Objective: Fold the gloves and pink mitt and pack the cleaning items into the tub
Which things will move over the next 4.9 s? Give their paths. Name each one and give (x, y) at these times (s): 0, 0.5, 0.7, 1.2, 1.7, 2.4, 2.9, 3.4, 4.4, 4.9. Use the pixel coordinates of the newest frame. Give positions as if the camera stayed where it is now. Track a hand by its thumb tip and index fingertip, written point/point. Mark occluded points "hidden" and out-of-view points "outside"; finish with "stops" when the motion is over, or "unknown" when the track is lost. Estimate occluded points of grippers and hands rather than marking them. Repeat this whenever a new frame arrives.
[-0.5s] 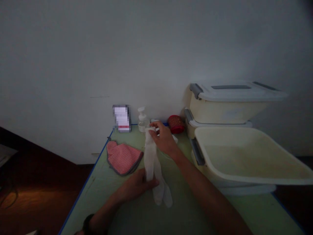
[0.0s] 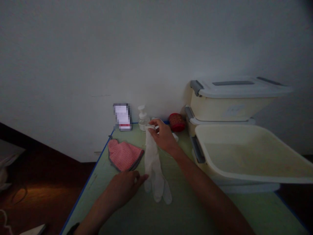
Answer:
white rubber glove: (154, 164) (156, 164) (156, 163) (156, 168) (156, 169) (155, 170) (154, 170) (152, 176) (153, 174) (153, 173)
left hand: (148, 175)/(142, 185) (155, 172)/(152, 175) (157, 174)/(155, 178) (157, 180)/(155, 188) (153, 184)/(145, 203) (140, 179)/(150, 172) (155, 154)/(149, 139) (151, 158)/(153, 153) (148, 158)/(155, 156) (150, 160)/(154, 158)
right hand: (150, 129)/(149, 124) (154, 129)/(152, 124) (154, 129)/(152, 124) (155, 130)/(152, 125) (155, 130)/(152, 126) (154, 131)/(150, 127) (151, 132)/(150, 126) (152, 161)/(147, 151) (156, 191)/(151, 190) (157, 190)/(153, 187)

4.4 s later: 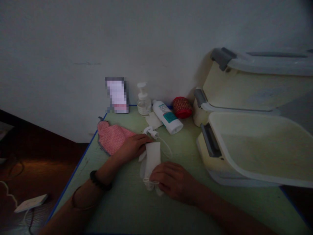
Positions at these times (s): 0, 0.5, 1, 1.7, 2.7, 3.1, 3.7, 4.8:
white rubber glove: (153, 163) (152, 162) (152, 163) (152, 158) (184, 127) (172, 126) (155, 128) (140, 134)
left hand: (147, 145)/(154, 143) (148, 148)/(154, 146) (147, 146)/(153, 145) (148, 142)/(150, 140) (179, 158)/(178, 152) (168, 124)/(168, 128) (155, 119)/(161, 122) (151, 118)/(151, 114)
right hand: (156, 183)/(150, 182) (158, 182)/(152, 180) (156, 187)/(149, 185) (159, 187)/(154, 186) (210, 61)/(212, 36) (208, 102)/(213, 76) (175, 168)/(165, 155) (157, 118)/(157, 111)

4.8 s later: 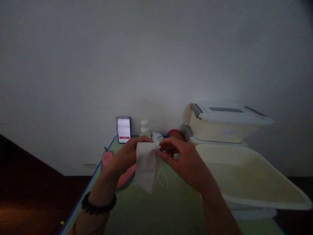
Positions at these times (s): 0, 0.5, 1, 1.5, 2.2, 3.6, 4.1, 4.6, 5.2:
white rubber glove: (147, 164) (150, 163) (151, 165) (151, 164) (154, 166) (158, 160) (162, 159) (162, 160) (162, 196)
left hand: (154, 153)/(154, 150) (153, 152)/(152, 151) (154, 153)/(154, 152) (155, 154)/(155, 153) (156, 154)/(158, 151) (155, 148)/(154, 144) (157, 159)/(163, 149) (157, 157)/(163, 150) (156, 188)/(160, 182)
right hand: (158, 153)/(158, 148) (163, 153)/(161, 147) (162, 154)/(159, 150) (163, 153)/(160, 149) (165, 150)/(161, 147) (162, 146)/(158, 139) (164, 143)/(162, 139) (164, 141)/(163, 137) (160, 167)/(159, 161)

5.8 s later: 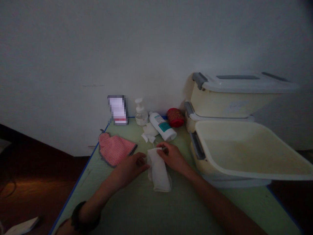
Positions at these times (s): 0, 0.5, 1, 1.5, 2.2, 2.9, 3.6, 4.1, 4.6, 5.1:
left hand: (149, 165)/(148, 161) (150, 157)/(152, 157) (149, 163)/(152, 159) (150, 165)/(154, 160) (150, 165)/(154, 162) (148, 163)/(152, 161) (152, 158)/(153, 151) (148, 151)/(150, 146) (149, 149)/(150, 149) (148, 148)/(149, 147)
right hand: (158, 150)/(156, 148) (161, 158)/(158, 153) (162, 170)/(161, 172) (164, 162)/(163, 161) (172, 175)/(163, 174) (162, 186)/(156, 181) (164, 171)/(160, 170) (164, 157)/(161, 151) (162, 152)/(160, 147) (160, 155)/(160, 143)

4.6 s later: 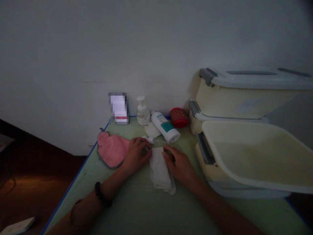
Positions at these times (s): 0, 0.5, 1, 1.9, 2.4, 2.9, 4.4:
left hand: (150, 151)/(151, 150) (149, 149)/(150, 148) (150, 149)/(151, 146) (152, 151)/(151, 147) (152, 153)/(150, 149) (157, 158)/(156, 149) (158, 162)/(161, 155)
right hand: (164, 154)/(162, 148) (162, 157)/(162, 144) (163, 192)/(161, 178) (168, 162)/(166, 156) (161, 165)/(160, 157) (162, 163)/(161, 158) (164, 163)/(159, 153)

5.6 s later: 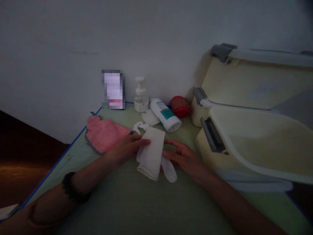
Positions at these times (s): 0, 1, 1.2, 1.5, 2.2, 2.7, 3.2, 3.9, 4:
white rubber glove: (154, 154) (154, 160) (156, 158) (157, 147) (178, 120) (166, 119) (165, 121) (162, 116) hidden
left hand: (152, 142)/(155, 142) (142, 169)/(155, 156) (153, 165)/(154, 149) (154, 130)/(153, 126) (167, 81)/(168, 83) (168, 84)/(167, 70) (172, 86)/(168, 47) (170, 79)/(157, 50) (172, 76)/(153, 47)
right hand: (162, 152)/(159, 144) (163, 158)/(158, 157) (164, 152)/(161, 151) (168, 131)/(169, 113) (202, 78)/(191, 56) (197, 89)/(191, 78) unknown

